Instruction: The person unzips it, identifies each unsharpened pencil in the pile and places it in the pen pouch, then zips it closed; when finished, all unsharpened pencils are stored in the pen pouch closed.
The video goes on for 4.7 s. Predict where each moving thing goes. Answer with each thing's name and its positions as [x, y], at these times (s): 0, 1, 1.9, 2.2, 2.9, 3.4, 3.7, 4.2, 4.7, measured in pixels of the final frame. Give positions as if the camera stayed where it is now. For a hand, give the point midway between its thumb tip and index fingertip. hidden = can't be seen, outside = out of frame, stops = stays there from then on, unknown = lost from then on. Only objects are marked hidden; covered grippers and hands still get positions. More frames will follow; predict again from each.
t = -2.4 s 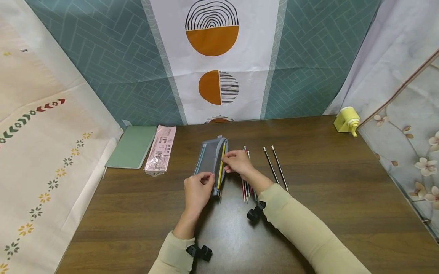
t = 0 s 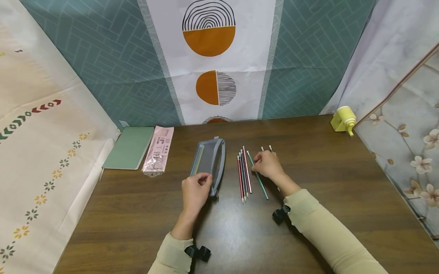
green pencil: [257, 175] [254, 170] [236, 160] [230, 163] [223, 166] [218, 171] [216, 173] [218, 181] hidden
right hand: [252, 165] [251, 160] [236, 154] [231, 154] [224, 159] [217, 163] [220, 160] [215, 169] [214, 176]

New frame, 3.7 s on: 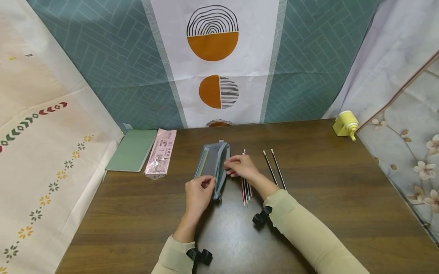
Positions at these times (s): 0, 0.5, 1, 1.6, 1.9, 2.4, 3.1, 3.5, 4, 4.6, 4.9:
red pencil: [250, 188] [250, 188] [250, 188] [250, 188] [250, 188] [249, 174] [253, 172] [256, 173] [253, 171] [236, 172] [231, 171]
right hand: [222, 163] [217, 172] [216, 179] [230, 161] [241, 159] [246, 168] [251, 169] [252, 170] [249, 166] [232, 167] [227, 166]

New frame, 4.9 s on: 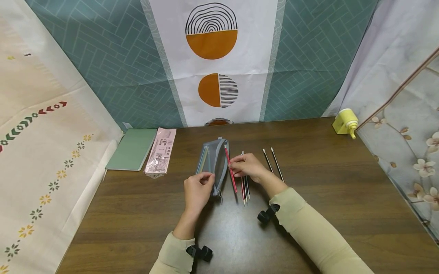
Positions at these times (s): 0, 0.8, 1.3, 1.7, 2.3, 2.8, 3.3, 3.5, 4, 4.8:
gray mesh pen pouch: [213, 164] [213, 165] [212, 165] [212, 164] [212, 165] [212, 165] [211, 167] [210, 168] [206, 171] [203, 174]
yellow pencil: [204, 163] [204, 163] [204, 163] [204, 163] [204, 163] [204, 163] [204, 163] [204, 163] [195, 169] [192, 173]
red pencil: [230, 170] [222, 169] [208, 164] [208, 164] [208, 164] [208, 164] [208, 164] [208, 164] [204, 168] [202, 172]
left hand: [211, 176] [214, 176] [213, 176] [212, 176] [212, 176] [212, 176] [210, 179] [209, 180] [204, 185] [202, 206]
right hand: [227, 165] [221, 163] [220, 162] [223, 159] [232, 157] [233, 162] [222, 180] [218, 190] [207, 205] [206, 207]

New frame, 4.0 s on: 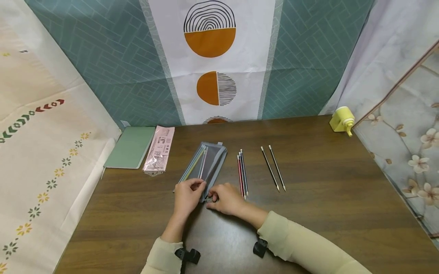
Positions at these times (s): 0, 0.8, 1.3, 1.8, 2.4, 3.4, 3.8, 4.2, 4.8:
gray mesh pen pouch: [204, 168] [202, 171] [199, 170] [194, 171] [201, 172] [202, 178] [201, 179] [201, 179] hidden
yellow pencil: [194, 166] [191, 169] [188, 169] [182, 170] [189, 170] [190, 173] [190, 174] [189, 174] hidden
red pencil: [203, 165] [201, 169] [197, 169] [192, 170] [199, 171] [200, 175] [199, 177] [199, 176] hidden
left hand: [203, 183] [201, 204] [199, 205] [198, 204] [198, 204] [193, 206] stops
right hand: [206, 202] [205, 204] [205, 201] [207, 196] [212, 185] [226, 169] [231, 162] [231, 160] unknown

